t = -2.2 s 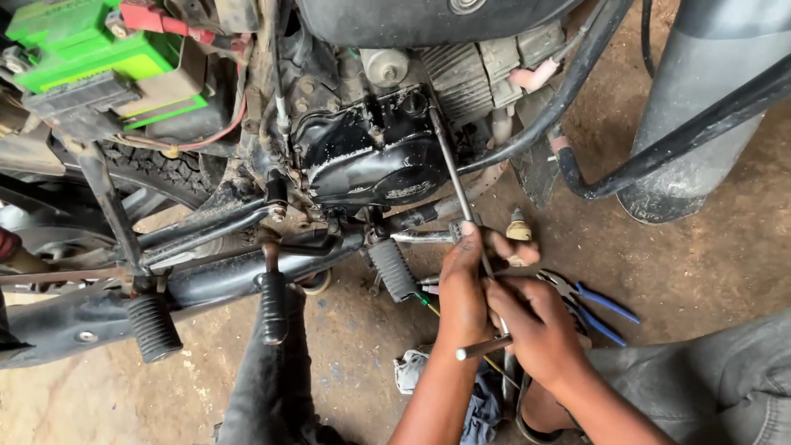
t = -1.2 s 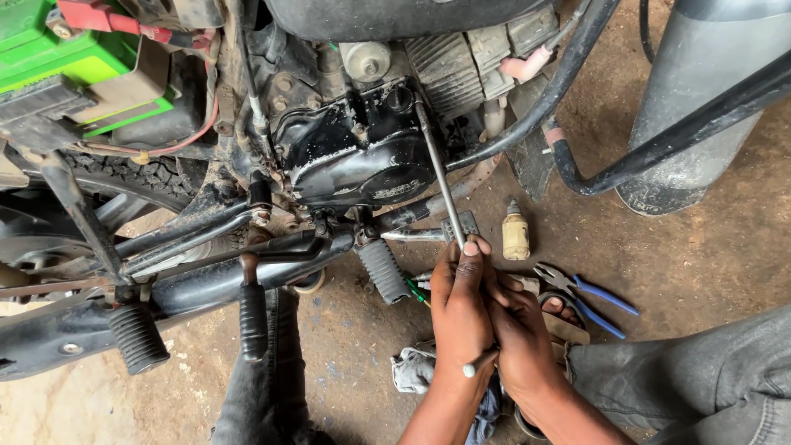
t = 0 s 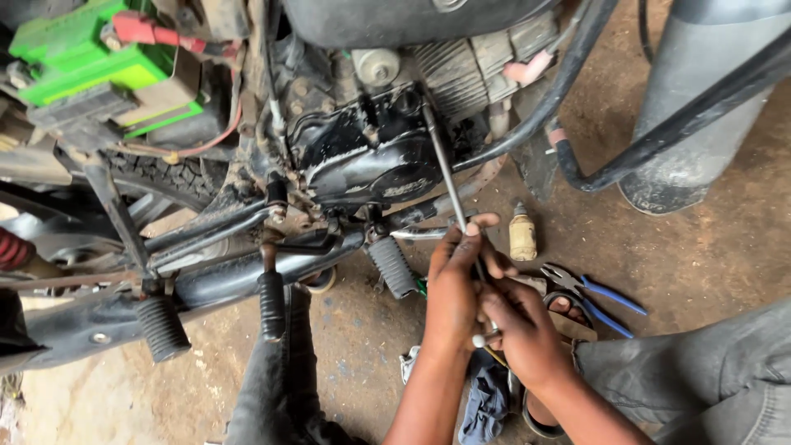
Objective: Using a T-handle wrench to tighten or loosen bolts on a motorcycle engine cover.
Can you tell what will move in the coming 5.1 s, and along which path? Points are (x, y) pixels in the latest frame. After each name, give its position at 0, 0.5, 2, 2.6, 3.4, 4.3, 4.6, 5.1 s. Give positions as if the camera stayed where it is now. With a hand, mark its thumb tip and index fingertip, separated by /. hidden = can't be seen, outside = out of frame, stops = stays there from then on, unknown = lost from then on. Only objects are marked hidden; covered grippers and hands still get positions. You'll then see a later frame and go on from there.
metal T-handle socket wrench: (460, 219) (463, 222) (465, 218) (464, 219) (422, 245) (407, 247) (407, 248) (412, 252)
left hand: (469, 229)/(493, 219) (468, 223)/(494, 214) (473, 248)/(493, 272) (473, 248)/(495, 271) (420, 243)/(449, 264) (406, 252)/(421, 299) (406, 250)/(421, 296) (408, 240)/(426, 270)
right hand: (486, 293)/(477, 306) (479, 298)/(472, 303) (484, 288)/(491, 272) (487, 293)/(492, 267) (451, 330)/(471, 324) (440, 337)/(454, 330) (441, 333)/(459, 338) (444, 355)/(470, 339)

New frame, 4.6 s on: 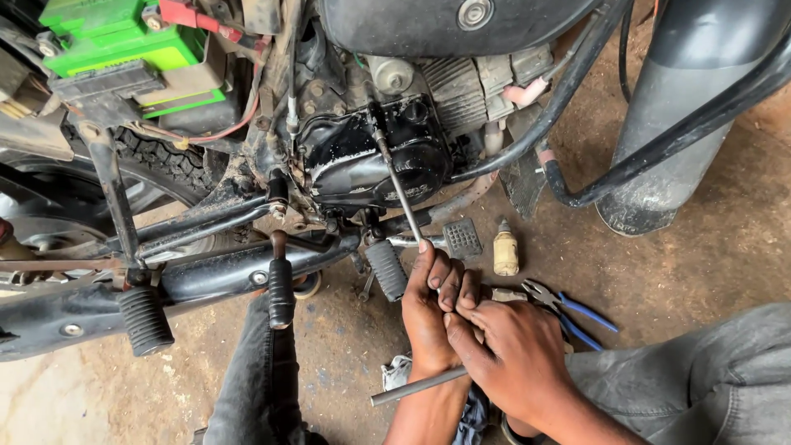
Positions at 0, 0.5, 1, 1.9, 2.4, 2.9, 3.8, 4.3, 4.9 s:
metal T-handle socket wrench: (420, 242) (422, 247) (409, 268) (426, 238) (482, 224) (428, 269) (444, 336) (444, 322) (437, 360)
kick-start lever with black rubber grip: (281, 269) (281, 269) (281, 269) (281, 269) (388, 184) (349, 163) stops
left hand: (418, 244)/(432, 287) (420, 235)/(437, 264) (396, 230)/(424, 251) (409, 280)/(400, 260) (424, 214)/(380, 168) (372, 215)/(380, 204) (450, 321)/(453, 314) (450, 313)/(444, 304) (452, 380)/(435, 359)
right hand: (450, 322)/(464, 330) (451, 344)/(474, 331) (426, 413)/(434, 350) (470, 302)/(461, 317) (526, 317)/(504, 336) (471, 348)/(463, 353) (425, 374)/(434, 375) (439, 344)/(444, 360) (427, 354)/(425, 360)

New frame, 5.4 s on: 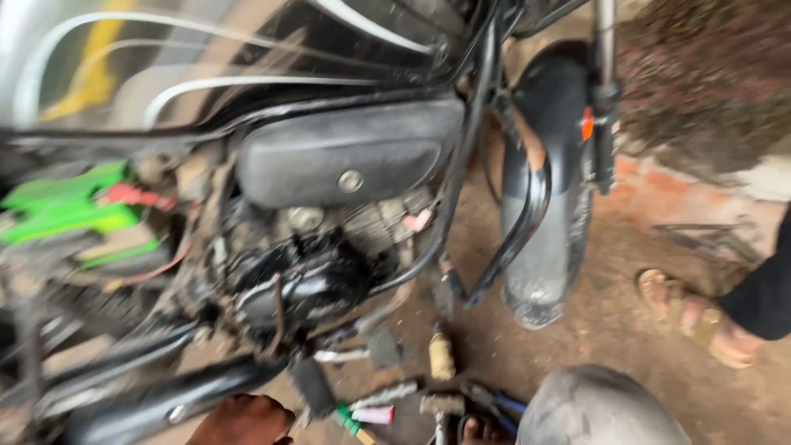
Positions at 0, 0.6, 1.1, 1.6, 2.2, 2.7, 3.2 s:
small light grey rag: hidden hidden outside (295, 442) outside outside outside
left hand: (284, 443)/(284, 428) outside/(332, 432) (309, 431)/(323, 410) outside/(278, 424) outside outside outside

